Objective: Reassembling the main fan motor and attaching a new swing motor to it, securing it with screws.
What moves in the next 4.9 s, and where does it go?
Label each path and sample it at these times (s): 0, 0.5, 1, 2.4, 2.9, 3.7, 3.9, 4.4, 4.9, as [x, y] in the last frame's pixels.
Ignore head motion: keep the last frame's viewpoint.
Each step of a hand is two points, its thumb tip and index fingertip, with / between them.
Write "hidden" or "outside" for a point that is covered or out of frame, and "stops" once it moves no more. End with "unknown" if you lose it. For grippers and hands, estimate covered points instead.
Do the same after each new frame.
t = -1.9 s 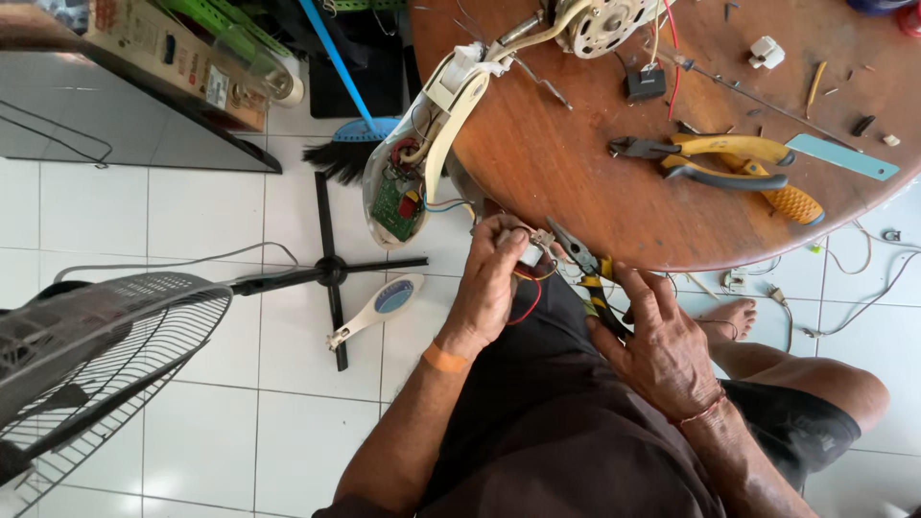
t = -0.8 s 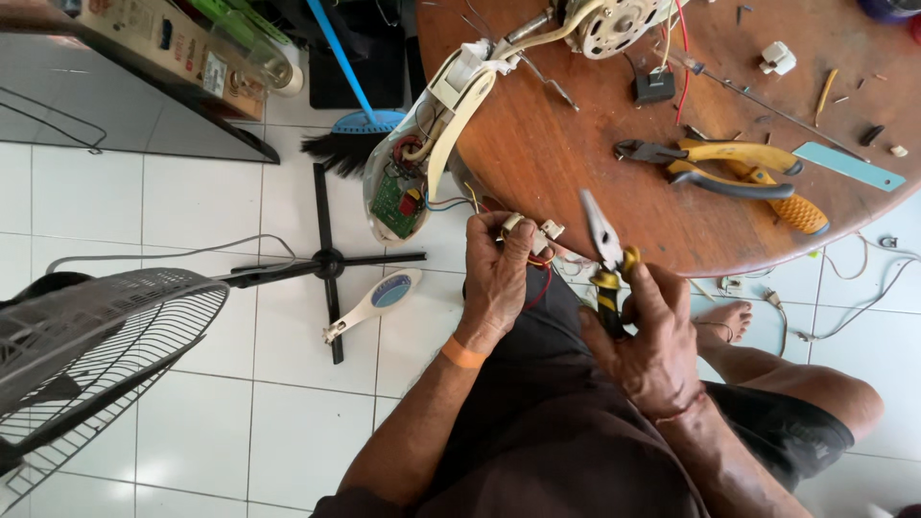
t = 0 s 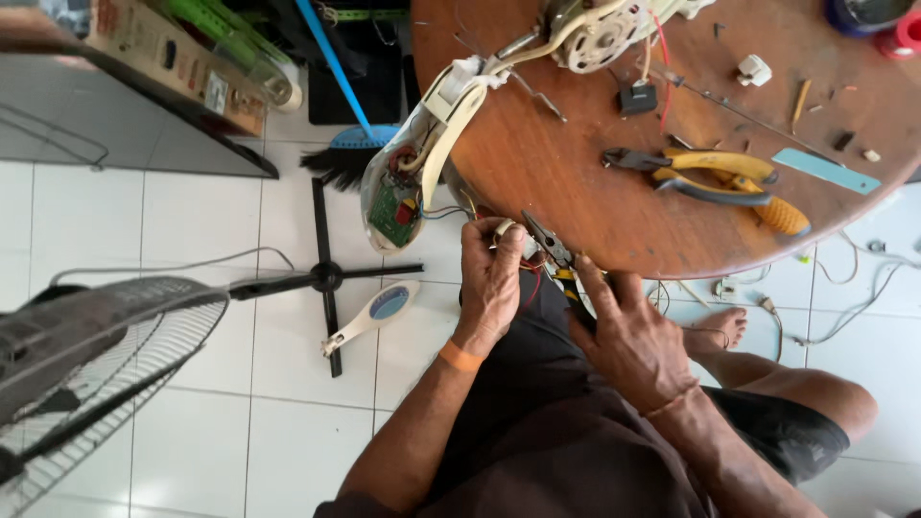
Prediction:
yellow and black long-nose pliers: [564, 262] [611, 192] [625, 203] stops
swing motor with red and yellow wires: [520, 240] [505, 277] [650, 336] outside outside [788, 4] outside [652, 24] [513, 59]
grey power cord: hidden hidden [552, 307] hidden hidden [596, 243] [552, 272] [515, 296] [526, 267]
left hand: [510, 229]/[503, 225] [463, 251]/[519, 248] [637, 331]/[663, 289] unknown
right hand: [570, 319]/[583, 256] [616, 255]/[640, 192] [669, 373]/[678, 336] [580, 302]/[586, 264] [529, 268]/[538, 262] [610, 270]/[607, 283] [580, 291]/[576, 291] [541, 295]/[541, 281] [547, 275]/[551, 262]

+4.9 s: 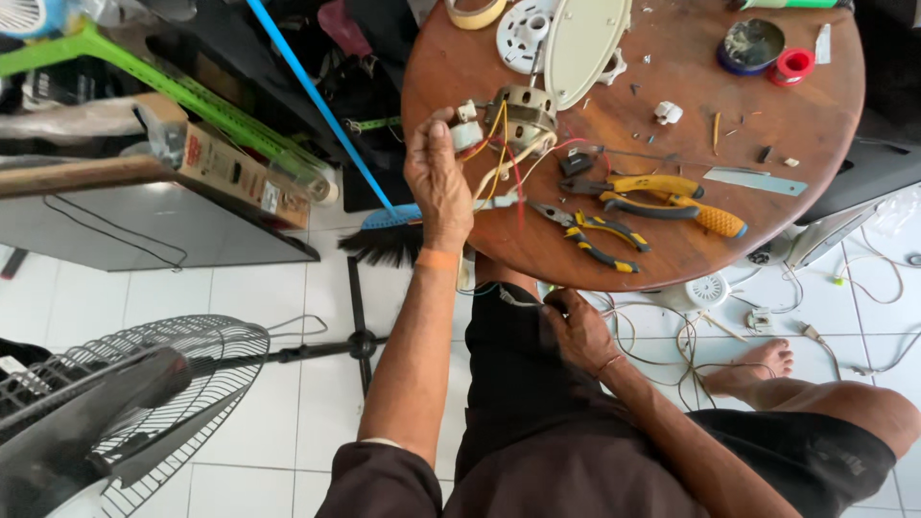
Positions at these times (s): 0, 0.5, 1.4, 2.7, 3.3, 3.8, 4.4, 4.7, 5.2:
swing motor with red and yellow wires: [465, 134] [461, 147] [376, 176] [618, 271] [699, 141] [694, 153] stops
cream fan neck housing with blue panel: [465, 270] [465, 270] [465, 270] [465, 270] [445, 260] [426, 257] [518, 299] [593, 270] [670, 258]
grey power cord: [522, 302] [525, 318] [739, 160] stops
left hand: [435, 126]/[448, 114] [431, 146]/[450, 130] [334, 177]/[359, 154] [531, 317]/[508, 267] [469, 282]/[445, 248] [454, 293]/[443, 260] [530, 238]/[506, 209] [583, 212]/[547, 191] [487, 201]/[491, 185]
right hand: [543, 307]/[547, 297] [552, 318]/[558, 295] [507, 237]/[507, 237] [614, 290]/[613, 260] [697, 155]/[706, 125] [712, 183]/[710, 118] [531, 403]/[579, 299] [574, 383]/[664, 302] [702, 384]/[691, 392]

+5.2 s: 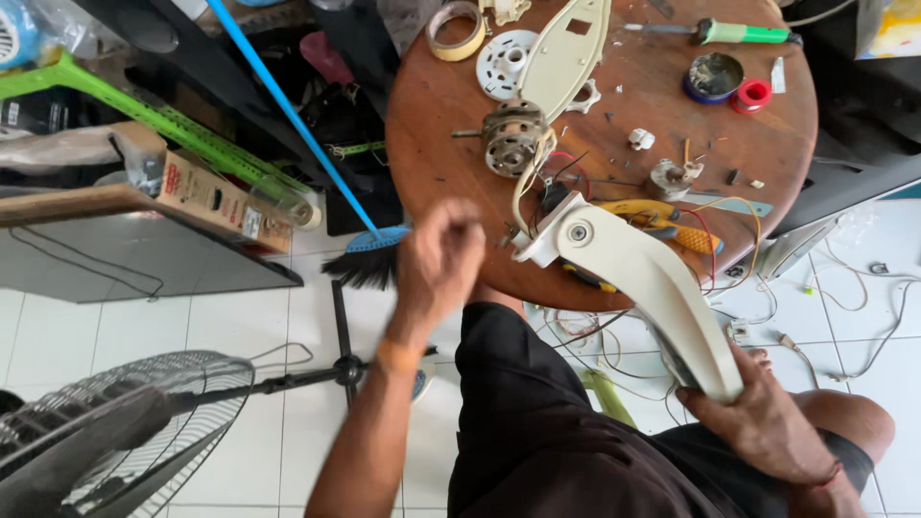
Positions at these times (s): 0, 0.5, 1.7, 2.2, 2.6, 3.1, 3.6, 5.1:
swing motor with red and yellow wires: [671, 178] [671, 178] [671, 178] [671, 178] [671, 178] [671, 178] [671, 178] [859, 188]
cream fan neck housing with blue panel: [655, 281] [674, 270] [660, 81] [647, 97] [646, 97] [671, 89] [698, 95] [698, 95]
metal main fan motor: [515, 138] [516, 145] [463, 211] [461, 218] [469, 215] [479, 207] stops
left hand: [476, 231]/[480, 215] [535, 159]/[522, 112] [483, 222]/[459, 178] [485, 231]/[455, 181] [495, 223]/[461, 176] [499, 210]/[469, 179] [491, 211]/[462, 177] [495, 203]/[460, 179]
right hand: [692, 404]/[682, 412] [720, 379]/[720, 359] [720, 110]/[714, 74] [697, 140]/[721, 59] [709, 111]/[739, 46] [736, 100]/[753, 52] [741, 129]/[729, 125] [877, 211]/[883, 199]

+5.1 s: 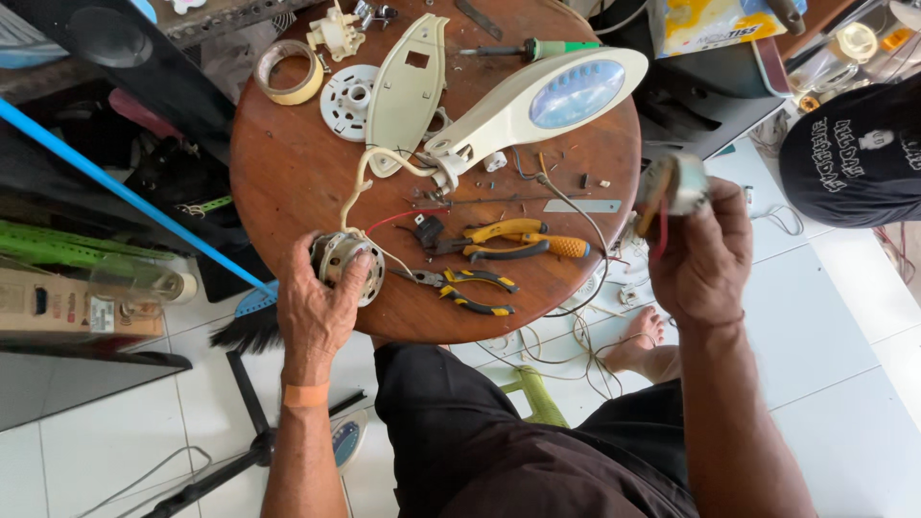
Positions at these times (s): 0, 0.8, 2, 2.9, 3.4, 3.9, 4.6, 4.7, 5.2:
swing motor with red and yellow wires: [679, 184] [554, 373] [652, 189] stops
metal main fan motor: [347, 268] [351, 254] [403, 269] stops
round swing motor with metal bracket: [629, 295] [629, 295] [629, 295] [671, 275] [649, 292] [691, 360] [512, 421] [481, 409] [455, 347]
yellow-handled screwdriver: [564, 246] [564, 246] [564, 246] [564, 246] [564, 246] [564, 246] [564, 246] [607, 248] [617, 239]
left hand: [367, 256]/[324, 235] [379, 257]/[304, 222] [566, 268]/[552, 235] unknown
right hand: [696, 203]/[698, 192] [571, 372]/[556, 362] [689, 185]/[688, 166] [674, 287]/[687, 279] [646, 287]/[657, 290] [698, 387]/[685, 346] [607, 332]/[604, 303] [603, 262]/[600, 248] [627, 248]/[625, 232]

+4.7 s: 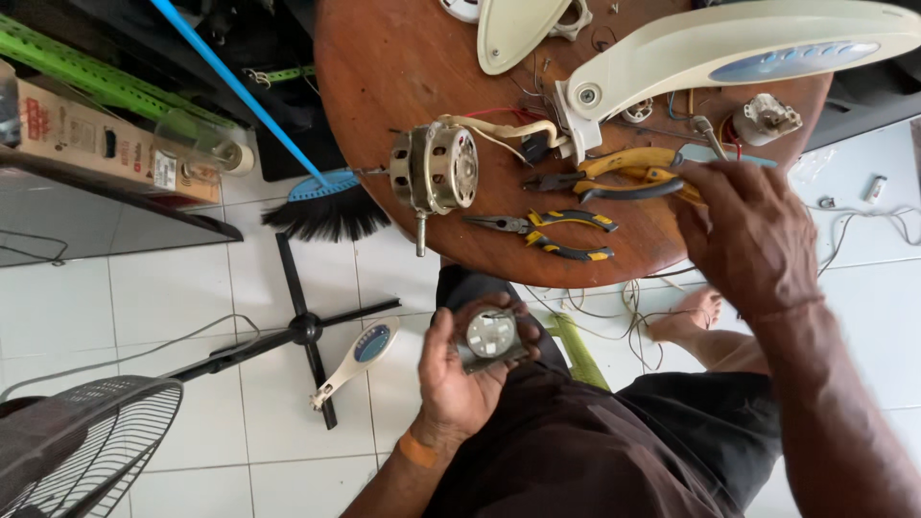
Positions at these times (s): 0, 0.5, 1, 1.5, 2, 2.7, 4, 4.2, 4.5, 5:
round swing motor with metal bracket: [491, 335] [471, 268] [497, 231] [571, 280] [596, 304] [625, 335] [591, 295] [585, 291] [580, 288] [576, 285]
yellow-handled screwdriver: [688, 190] [700, 183] [679, 265] [648, 383] [650, 397] [649, 402] [680, 380] [679, 374] [680, 371] [692, 364]
left hand: [451, 310]/[508, 301] [424, 245]/[484, 221] [445, 195]/[522, 185] [534, 223]/[601, 235] [574, 261]/[623, 263] [599, 306]/[646, 305] [557, 251]/[612, 256] [548, 253]/[608, 258] [542, 249]/[602, 256] [542, 255]/[596, 248]
right hand: [677, 206]/[678, 188] [707, 197]/[711, 177] unknown

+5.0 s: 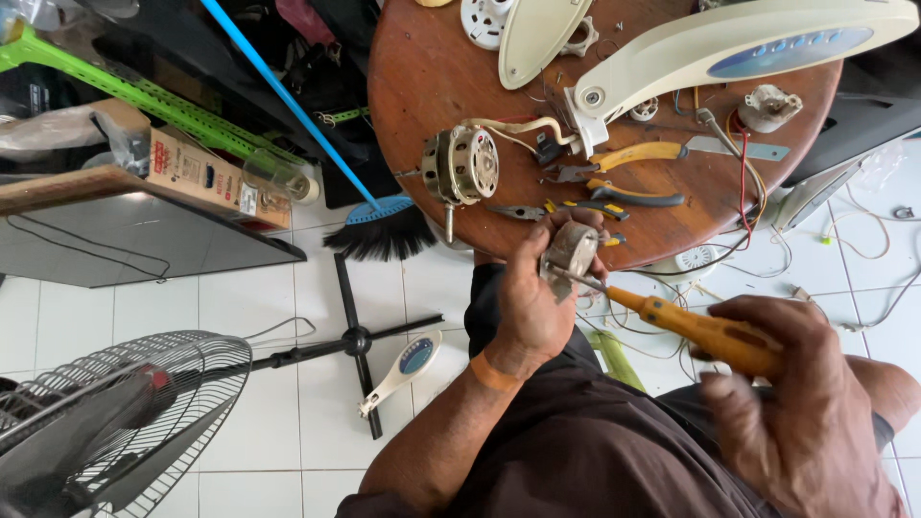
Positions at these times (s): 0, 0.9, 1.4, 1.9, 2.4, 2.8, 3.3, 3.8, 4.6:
yellow-handled screwdriver: [684, 324] [691, 293] [683, 298] [676, 299] [680, 303] [680, 305] [676, 304] [677, 310] [684, 309]
left hand: [543, 232]/[593, 225] [538, 250]/[573, 203] [538, 248]/[572, 204] [538, 246]/[571, 202] [537, 247]/[575, 205] [541, 249]/[579, 208] [538, 246]/[571, 207] [543, 245]/[576, 206] [548, 250]/[587, 214]
right hand: [715, 377]/[750, 311] [730, 331]/[753, 282] [719, 337]/[746, 289] [713, 326]/[747, 261] [715, 334]/[723, 292] [722, 338]/[747, 299] [713, 335]/[745, 278] [701, 338]/[732, 296] [699, 336]/[728, 293]

